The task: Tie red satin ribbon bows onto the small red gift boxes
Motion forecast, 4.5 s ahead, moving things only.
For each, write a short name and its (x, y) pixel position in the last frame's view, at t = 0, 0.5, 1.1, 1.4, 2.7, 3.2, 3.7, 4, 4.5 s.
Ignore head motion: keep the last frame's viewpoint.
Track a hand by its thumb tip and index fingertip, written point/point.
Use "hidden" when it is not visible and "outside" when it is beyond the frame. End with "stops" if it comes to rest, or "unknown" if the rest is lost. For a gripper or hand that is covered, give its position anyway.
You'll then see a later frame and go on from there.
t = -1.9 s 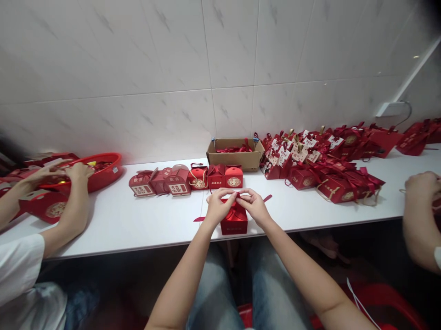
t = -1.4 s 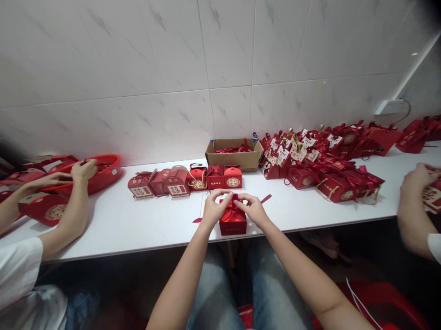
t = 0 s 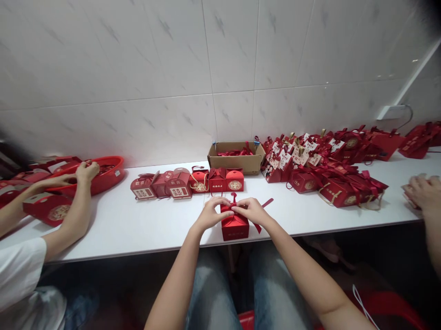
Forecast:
right hand: (233, 208)/(235, 216) (234, 207)/(231, 206) (232, 205)/(234, 212) (233, 204)/(233, 211) (240, 208)/(234, 198) (235, 206)/(240, 210) (240, 205)/(238, 201) (235, 206)/(235, 208) (235, 206)/(233, 208)

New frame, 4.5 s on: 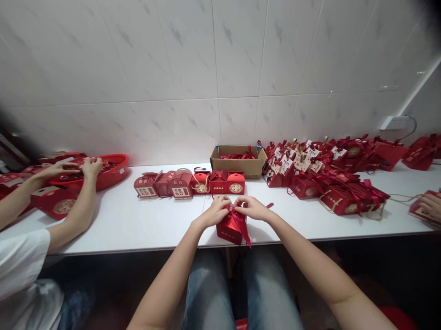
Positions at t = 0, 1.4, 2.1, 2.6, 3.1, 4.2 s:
red satin ribbon: (234, 211) (239, 216) (236, 216) (233, 216) (234, 216) (238, 220)
left hand: (226, 210)/(231, 212) (238, 210)/(228, 218) (233, 211)/(227, 212) (231, 208)/(225, 213) (231, 209)/(222, 216) (236, 216)/(220, 222)
right hand: (236, 208)/(234, 210) (238, 204)/(238, 207) (240, 204)/(243, 207) (240, 205)/(243, 210) stops

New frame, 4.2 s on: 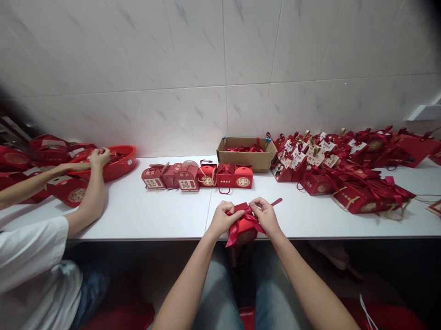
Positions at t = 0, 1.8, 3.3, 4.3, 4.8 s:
small red gift box with gold emblem: (243, 227) (341, 198) (328, 194) stops
red satin ribbon: (246, 215) (349, 188) (342, 185) stops
red satin ribbon: hidden hidden (252, 143) (244, 151) (271, 159)
left hand: (244, 210)/(227, 216) (213, 217)/(212, 211) (211, 220)/(211, 214) (234, 178)/(222, 159) (238, 166)/(233, 177)
right hand: (249, 202)/(251, 206) (330, 200)/(371, 194) (255, 143)/(251, 139) (251, 157)/(241, 149) unknown

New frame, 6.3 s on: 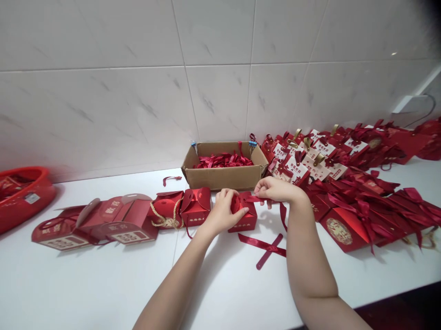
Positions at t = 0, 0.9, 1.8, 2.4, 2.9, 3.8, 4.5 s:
red satin ribbon: (283, 218) (276, 217) (275, 219) (269, 217) (250, 202) (234, 202) (228, 201)
left hand: (247, 209)/(241, 198) (244, 205)/(245, 203) (241, 202)/(243, 202) (237, 197)/(239, 200) (237, 206)/(233, 205) (226, 198)/(226, 204) (178, 181)/(177, 187)
right hand: (258, 198)/(257, 198) (253, 201)/(256, 204) (251, 201)/(252, 202) (244, 194)/(239, 188) (259, 158)/(250, 162) (227, 200)/(230, 207) (258, 212)/(251, 200)

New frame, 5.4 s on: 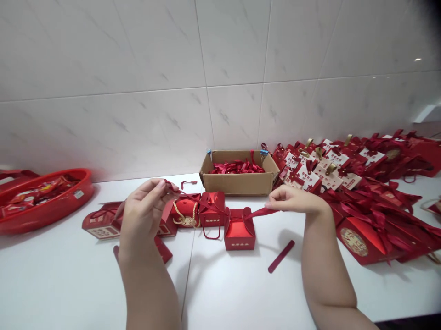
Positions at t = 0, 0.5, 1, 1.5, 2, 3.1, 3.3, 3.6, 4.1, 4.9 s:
small red gift box with gold emblem: (239, 230) (233, 246) (228, 249) (228, 249) (228, 249) (228, 249) (228, 249) (235, 252) (237, 246) (240, 247)
red satin ribbon: (240, 217) (241, 225) (228, 232) (225, 233) (227, 233) (230, 233) (231, 232) (233, 236) (233, 232) (240, 196)
left hand: (168, 183)/(169, 186) (177, 199)/(173, 191) (190, 190)/(184, 198) (197, 190)/(196, 186) (209, 197)/(203, 177) (210, 198)/(203, 175) (208, 198)/(199, 175) (209, 198)/(199, 175) (209, 198)/(201, 174) (234, 201)/(225, 180)
right hand: (267, 208)/(281, 212) (252, 191)/(256, 199) (260, 186)/(249, 177) (263, 188)/(257, 174) (257, 190)/(255, 174) (259, 188)/(260, 175) (264, 188)/(266, 175) (268, 185)/(267, 173) (271, 184)/(267, 173) (245, 194)/(238, 189)

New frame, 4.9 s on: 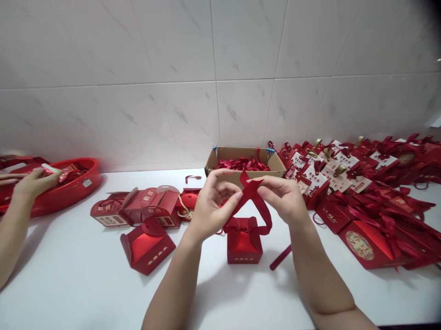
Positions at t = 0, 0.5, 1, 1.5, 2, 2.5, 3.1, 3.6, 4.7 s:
small red gift box with gold emblem: (244, 241) (244, 241) (244, 241) (244, 241) (244, 241) (244, 241) (244, 241) (244, 244) (242, 272)
red satin ribbon: (249, 191) (246, 192) (248, 192) (240, 197) (239, 191) (239, 189) (245, 220) (243, 231) (245, 254)
left hand: (243, 195)/(234, 174) (247, 196)/(246, 192) (246, 197)/(247, 195) (243, 203)/(241, 203) (240, 196)/(243, 193) (227, 192)/(231, 176) (183, 209)/(179, 191) (162, 230)/(164, 223) (229, 254)/(224, 262)
right hand: (255, 189)/(247, 184) (249, 188)/(247, 186) (251, 187)/(247, 186) (251, 197)/(243, 201) (251, 195)/(240, 195) (255, 194)/(245, 192) (292, 219)/(290, 223) (315, 240)/(320, 249) (256, 260)/(269, 264)

